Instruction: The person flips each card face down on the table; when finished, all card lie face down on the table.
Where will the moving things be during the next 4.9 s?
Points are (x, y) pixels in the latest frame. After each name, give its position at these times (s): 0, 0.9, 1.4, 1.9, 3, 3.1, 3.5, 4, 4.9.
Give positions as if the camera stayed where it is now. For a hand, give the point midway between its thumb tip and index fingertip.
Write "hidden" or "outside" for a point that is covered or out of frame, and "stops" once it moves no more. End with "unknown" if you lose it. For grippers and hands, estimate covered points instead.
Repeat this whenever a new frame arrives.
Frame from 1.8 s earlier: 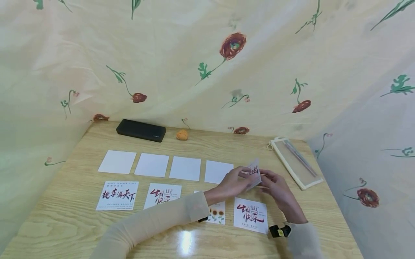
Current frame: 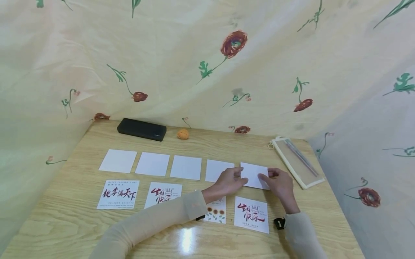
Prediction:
left hand: (252, 173) (249, 171) (222, 164) (179, 164) (118, 173) (116, 173) (112, 177) (115, 178) (124, 181)
right hand: (271, 173) (270, 171) (240, 171) (203, 179) (150, 185) (149, 184) (146, 184) (146, 185) (144, 189)

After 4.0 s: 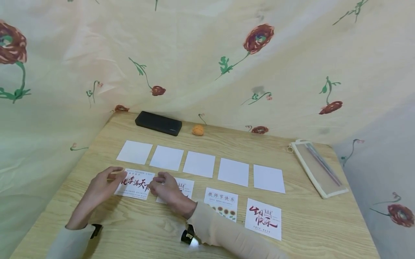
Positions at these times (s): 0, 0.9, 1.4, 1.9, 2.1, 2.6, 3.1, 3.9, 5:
white card with red 桃李满天下 calligraphy: (135, 184) (141, 187) (137, 184) (137, 181) (137, 181) (138, 179) (140, 176) (133, 173) (132, 180)
left hand: (130, 170) (139, 174) (133, 170) (135, 170) (136, 170) (142, 172) (148, 173) (131, 165) (127, 175)
right hand: (159, 180) (158, 183) (161, 180) (161, 180) (161, 179) (158, 174) (150, 177) (150, 173) (157, 179)

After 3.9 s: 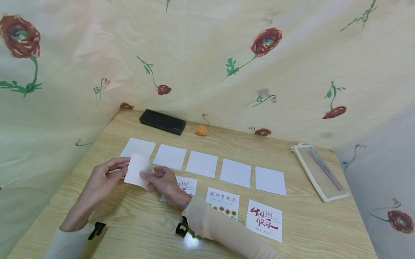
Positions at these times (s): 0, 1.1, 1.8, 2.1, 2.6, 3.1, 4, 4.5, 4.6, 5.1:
white card with red 桃李满天下 calligraphy: (138, 170) (136, 177) stops
left hand: (136, 163) (131, 173) (133, 173) (135, 171) (152, 170) (164, 175) (173, 182) stops
right hand: (154, 171) (161, 177) (160, 178) (166, 174) (187, 174) (204, 179) (208, 185) stops

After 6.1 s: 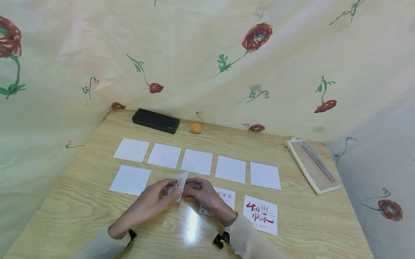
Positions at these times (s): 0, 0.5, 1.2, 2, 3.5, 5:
left hand: (186, 185) (180, 178) (166, 176) (166, 184) (191, 190) (210, 196)
right hand: (190, 185) (189, 180) (197, 182) (195, 188) (225, 186) (246, 197)

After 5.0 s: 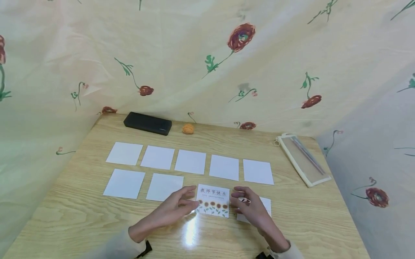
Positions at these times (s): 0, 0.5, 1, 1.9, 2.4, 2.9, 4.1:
white sunflower card: (212, 201) (213, 201) (212, 200) (209, 197) (211, 195) (209, 191) (206, 192)
left hand: (204, 194) (205, 194) (205, 194) (211, 196) (217, 194) (210, 187) (198, 191)
right hand: (239, 193) (237, 193) (237, 192) (229, 194) (220, 193) (222, 190) (227, 191)

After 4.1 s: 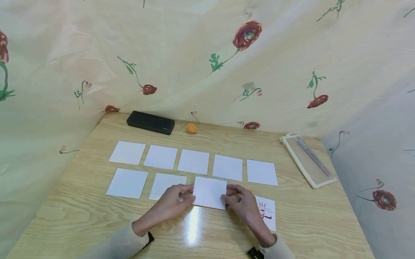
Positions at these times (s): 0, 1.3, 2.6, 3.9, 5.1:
white birthday card with red calligraphy: (259, 212) (259, 212) (259, 211) (258, 208) (249, 201)
left hand: (201, 192) (215, 195) (253, 209) (257, 211) (253, 198)
right hand: (231, 192) (247, 189) (284, 203) (285, 202) (261, 200)

